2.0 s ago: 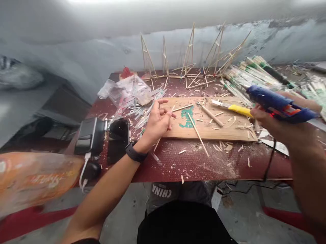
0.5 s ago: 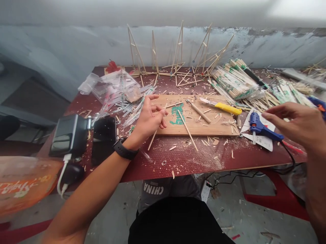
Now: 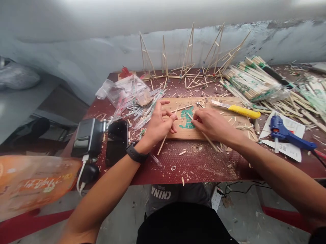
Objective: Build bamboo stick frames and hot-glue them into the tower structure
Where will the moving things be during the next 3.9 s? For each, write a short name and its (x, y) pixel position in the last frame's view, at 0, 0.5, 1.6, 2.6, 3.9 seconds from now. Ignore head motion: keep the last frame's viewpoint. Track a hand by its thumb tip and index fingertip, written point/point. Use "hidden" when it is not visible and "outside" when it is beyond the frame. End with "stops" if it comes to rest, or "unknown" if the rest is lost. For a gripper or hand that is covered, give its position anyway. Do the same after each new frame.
thin bamboo stick: (168, 131) (173, 132) (179, 135) (183, 138) (184, 137)
thin bamboo stick: (203, 133) (203, 128) (197, 133) (196, 136) (198, 136)
left hand: (174, 115)/(170, 104) (182, 117)/(176, 105) (190, 121)/(182, 108) (191, 124)/(183, 108) (189, 122)/(179, 107)
right hand: (192, 120)/(196, 125) (194, 116)/(195, 122) (187, 122)/(194, 126) (187, 124)/(191, 122) (187, 124)/(189, 117)

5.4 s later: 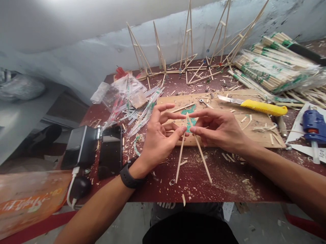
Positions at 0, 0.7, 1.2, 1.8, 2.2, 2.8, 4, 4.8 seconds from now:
thin bamboo stick: (182, 148) (183, 149) (183, 148) (183, 149) (183, 149) (184, 148) (183, 147) (185, 125)
thin bamboo stick: (200, 149) (199, 148) (199, 147) (200, 149) (200, 149) (200, 148) (200, 147) (200, 125)
thin bamboo stick: (182, 108) (182, 108) (182, 108) (182, 108) (182, 108) (182, 108) (182, 108) (171, 111)
left hand: (189, 128)/(175, 110) (189, 128)/(175, 110) (189, 127)/(174, 109) (190, 128)/(176, 110) (190, 127)/(176, 109) (191, 127)/(176, 109) (188, 126)/(174, 108) (159, 115)/(163, 100)
right hand: (187, 130)/(187, 120) (187, 132)/(188, 120) (187, 132)/(187, 118) (187, 132)/(186, 120) (187, 132)/(187, 120) (187, 131)/(186, 119) (186, 130)/(186, 118) (191, 110)/(193, 112)

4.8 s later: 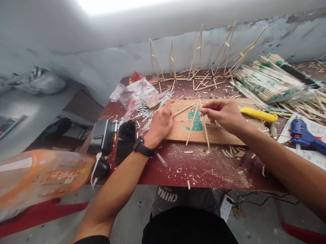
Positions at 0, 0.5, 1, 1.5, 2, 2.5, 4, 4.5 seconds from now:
thin bamboo stick: (205, 125) (199, 120) stops
thin bamboo stick: (181, 111) (175, 109) (179, 108) stops
short bamboo piece: hidden hidden hidden hidden hidden hidden (177, 104) (132, 86)
left hand: (170, 115)/(174, 102) (167, 114)/(171, 102) (171, 116)/(174, 103) (175, 116)/(179, 104) (177, 117)/(181, 106) (178, 117)/(182, 106) (180, 109)/(175, 96) (138, 89)/(121, 85)
right hand: (198, 111)/(200, 113) (197, 106)/(197, 107) (231, 117)/(229, 121) (208, 113)/(209, 117) (197, 112)/(197, 116) (206, 116)/(210, 120) (201, 111)/(207, 117) (201, 140)/(212, 129)

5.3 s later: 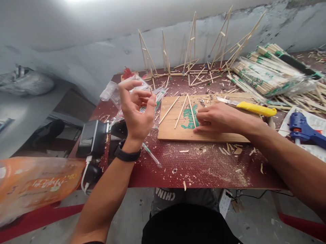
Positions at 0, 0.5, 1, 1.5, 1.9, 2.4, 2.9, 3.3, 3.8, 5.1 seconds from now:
thin bamboo stick: (181, 112) (181, 103) stops
wooden-handled carving knife: hidden (220, 125) (232, 96) (210, 109) (207, 114) (210, 116) (210, 120) (209, 108) (211, 109) (205, 114)
short bamboo piece: (162, 110) (186, 124) (188, 129) (192, 130) (192, 130) (193, 130) (192, 130) (192, 131) stops
left hand: (155, 96)/(143, 86) (181, 125)/(188, 115) (182, 128)/(190, 119) (185, 129)/(190, 124) (185, 129)/(190, 124) (187, 130)/(191, 126) (186, 129)/(191, 124) (186, 130)/(188, 127) (186, 130)/(186, 127) (188, 130)/(188, 125)
right hand: (194, 128)/(208, 125) (200, 113)/(211, 114) (226, 88)/(217, 98) (195, 111)/(203, 117) (195, 117)/(204, 123) (199, 118)/(206, 125) (191, 119)/(192, 122) (205, 89)/(218, 111) (199, 91)/(214, 108) (193, 100)/(210, 117)

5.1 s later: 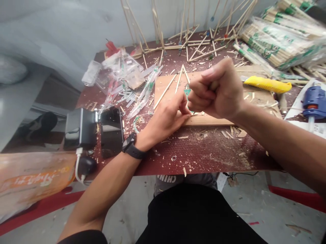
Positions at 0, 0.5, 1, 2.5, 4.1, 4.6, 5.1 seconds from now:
wooden-handled carving knife: (211, 87) hidden hidden hidden hidden hidden (265, 79)
short bamboo piece: (195, 115) (196, 116) hidden (199, 114) hidden (202, 113) (194, 110)
left hand: (188, 113)/(187, 108) (233, 40)/(238, 23) (204, 77)/(224, 65) (190, 116)/(188, 106) (220, 75)/(234, 48) (196, 92)/(202, 67) (187, 113)/(192, 104)

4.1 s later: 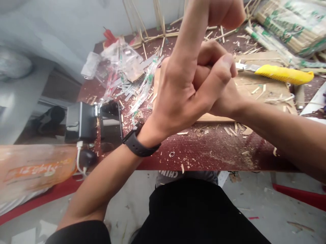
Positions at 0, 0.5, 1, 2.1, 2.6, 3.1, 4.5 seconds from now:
wooden-handled carving knife: hidden hidden (280, 65) (240, 82) stops
short bamboo piece: hidden (200, 108) (193, 105) (197, 109) (200, 106) (205, 109) hidden
left hand: (221, 61)/(240, 23) (194, 84)/(200, 51) (186, 108)/(190, 97) (192, 111)/(198, 108) (197, 110)/(202, 108) (197, 113)/(199, 119) (196, 105)/(196, 116)
right hand: (162, 76)/(189, 87) (201, 68)/(232, 84) (225, 73)/(264, 88) (205, 108)/(210, 121) (202, 107)/(208, 117) (208, 105)/(226, 116) (209, 103)/(215, 118)

